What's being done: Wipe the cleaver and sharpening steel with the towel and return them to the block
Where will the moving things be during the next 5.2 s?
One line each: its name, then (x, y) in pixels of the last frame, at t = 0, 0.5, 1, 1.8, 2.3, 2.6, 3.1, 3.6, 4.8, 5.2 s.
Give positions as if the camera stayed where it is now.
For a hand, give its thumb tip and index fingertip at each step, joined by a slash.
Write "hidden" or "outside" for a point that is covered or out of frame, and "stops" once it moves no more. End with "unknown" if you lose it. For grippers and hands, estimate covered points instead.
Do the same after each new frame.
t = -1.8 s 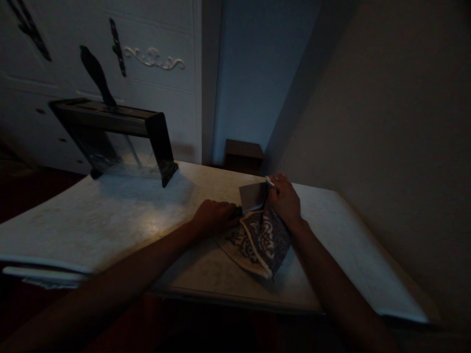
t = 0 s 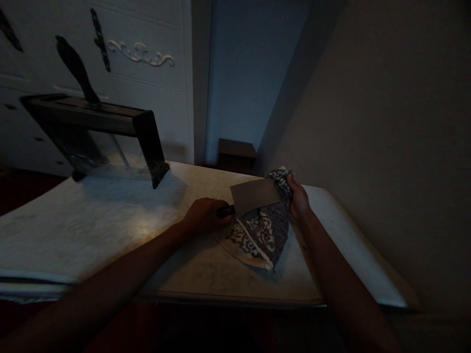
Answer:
steel cleaver with black handle: (250, 197) (248, 191) (241, 182) (247, 177) (248, 174) (249, 176) stops
patterned gray and beige towel: (263, 226) (262, 227) (259, 227) (251, 251) (240, 270) (241, 272) (246, 253) (258, 233) (249, 237) (250, 237)
left hand: (230, 215)/(226, 214) (230, 212)/(225, 211) (226, 203)/(223, 201) (234, 211)/(226, 205) (234, 206)/(227, 197) (234, 207)/(228, 200) (232, 209)/(227, 200) (233, 209)/(228, 201) (229, 210)/(227, 205) (233, 210)/(229, 206)
right hand: (288, 174)/(280, 176) (284, 177)/(281, 178) (279, 180)/(279, 184) (264, 186)/(264, 186) (244, 195)/(241, 198) (243, 195)/(244, 195) (263, 182)/(264, 187) (284, 177)/(284, 179) (229, 209)/(220, 189) (235, 199)/(232, 187)

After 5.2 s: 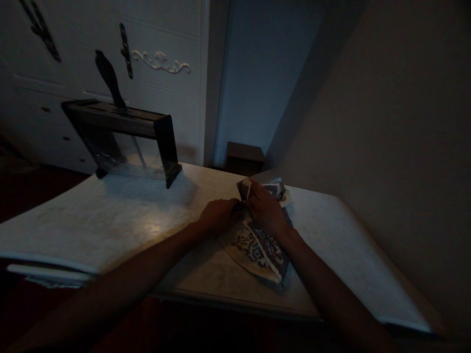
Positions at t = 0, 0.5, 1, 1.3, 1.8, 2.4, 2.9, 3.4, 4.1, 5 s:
steel cleaver with black handle: (258, 182) (252, 192) (253, 189) (251, 188) (250, 186) (242, 160) (239, 177) (240, 179) (254, 178) (257, 180)
patterned gray and beige towel: (258, 241) (267, 235) (272, 231) (273, 231) (271, 232) (265, 238) (260, 242) (263, 239) (256, 248) (258, 251)
left hand: (242, 213)/(238, 209) (241, 215)/(237, 211) (239, 212)/(237, 209) (238, 210)/(236, 207) (237, 209)/(234, 206) (239, 195)/(227, 203) (234, 191)/(235, 198) (221, 179)/(227, 201) (228, 185)/(236, 215) (244, 217)/(229, 216)
right hand: (244, 203)/(241, 190) (268, 188)/(266, 179) (292, 182)/(286, 190) (294, 182)/(291, 191) (296, 182)/(297, 179) (280, 184)/(276, 183) (269, 193)/(269, 180) (291, 185)/(295, 176) (246, 208)/(234, 203) (254, 208)/(241, 197)

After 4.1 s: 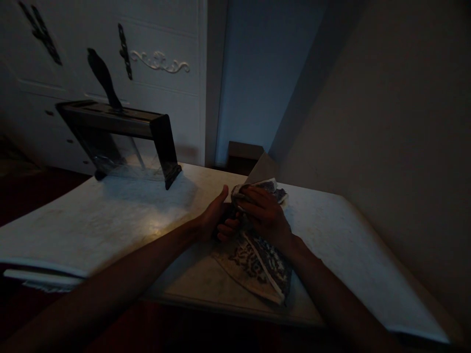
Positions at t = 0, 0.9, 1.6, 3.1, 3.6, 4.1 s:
steel cleaver with black handle: (255, 178) (258, 180) (251, 201) (246, 179) (241, 174) (250, 189)
patterned gray and beige towel: (258, 252) (260, 255) (261, 254) (254, 254) (250, 254) (257, 234)
left hand: (228, 186)/(237, 216) (245, 219)/(230, 218) (243, 225)/(229, 221) (238, 209)/(224, 208) (236, 203)/(225, 203) (239, 213)/(226, 213)
right hand: (247, 210)/(234, 204) (255, 209)/(241, 198) (258, 197)/(258, 176) (279, 180)/(271, 178) (252, 208)/(252, 193) (287, 180)/(291, 176)

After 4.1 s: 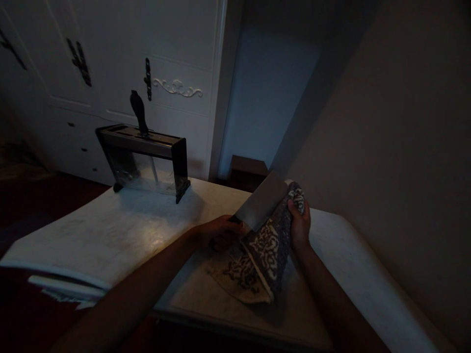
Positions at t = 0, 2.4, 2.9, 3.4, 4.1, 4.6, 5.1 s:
steel cleaver with black handle: (256, 208) (260, 194) (244, 178) (258, 179) (281, 202) (282, 199) (293, 200)
patterned gray and beige towel: (261, 251) hidden (256, 284) (258, 239) (241, 266) (246, 263) (247, 260)
left hand: (246, 230)/(233, 230) (239, 197)/(239, 226) (235, 203)/(234, 212) (247, 213)/(243, 210) (250, 229)/(251, 222) (252, 227)/(250, 218) (248, 231)/(248, 222)

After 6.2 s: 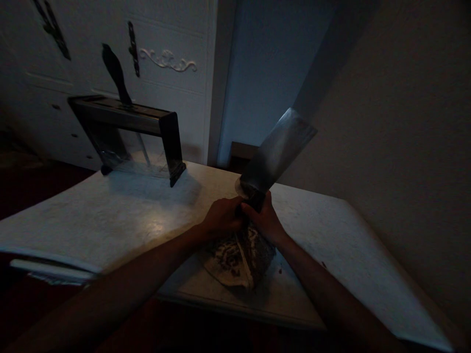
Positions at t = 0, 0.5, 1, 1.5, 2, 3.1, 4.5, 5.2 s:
steel cleaver with black handle: (272, 161) (280, 164) (284, 165) (281, 163) (280, 164) (265, 166) (266, 172) (271, 175)
left hand: (243, 217)/(243, 211) (241, 216)/(244, 205) (245, 216)/(249, 209) (246, 214)/(244, 207) (248, 210)/(248, 199) (247, 216)/(259, 192) (250, 219)/(258, 210) (249, 215)/(249, 197)
right hand: (242, 204)/(255, 189) (244, 207)/(254, 190) (248, 208)/(257, 190) (249, 206)/(259, 189) (250, 203)/(260, 190) (243, 205)/(252, 191) (260, 192)/(255, 186) (259, 192)/(257, 187)

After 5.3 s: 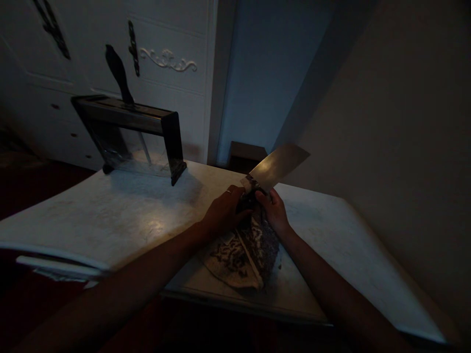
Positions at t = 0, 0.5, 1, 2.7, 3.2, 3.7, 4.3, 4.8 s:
steel cleaver with black handle: (270, 173) (269, 170) (259, 179) (172, 137) (59, 50) outside (77, 10) (108, 40)
patterned gray and beige towel: (246, 245) (244, 250) (244, 249) (240, 231) (240, 222) (236, 223) (239, 225) (239, 227)
left hand: (249, 211)/(246, 193) (244, 210)/(241, 203) (242, 206)/(232, 192) (120, 138)/(118, 130) outside outside outside outside
right hand: (257, 191)/(256, 187) (247, 200)/(250, 190) (249, 197)/(252, 192) (263, 192)/(258, 189) stops

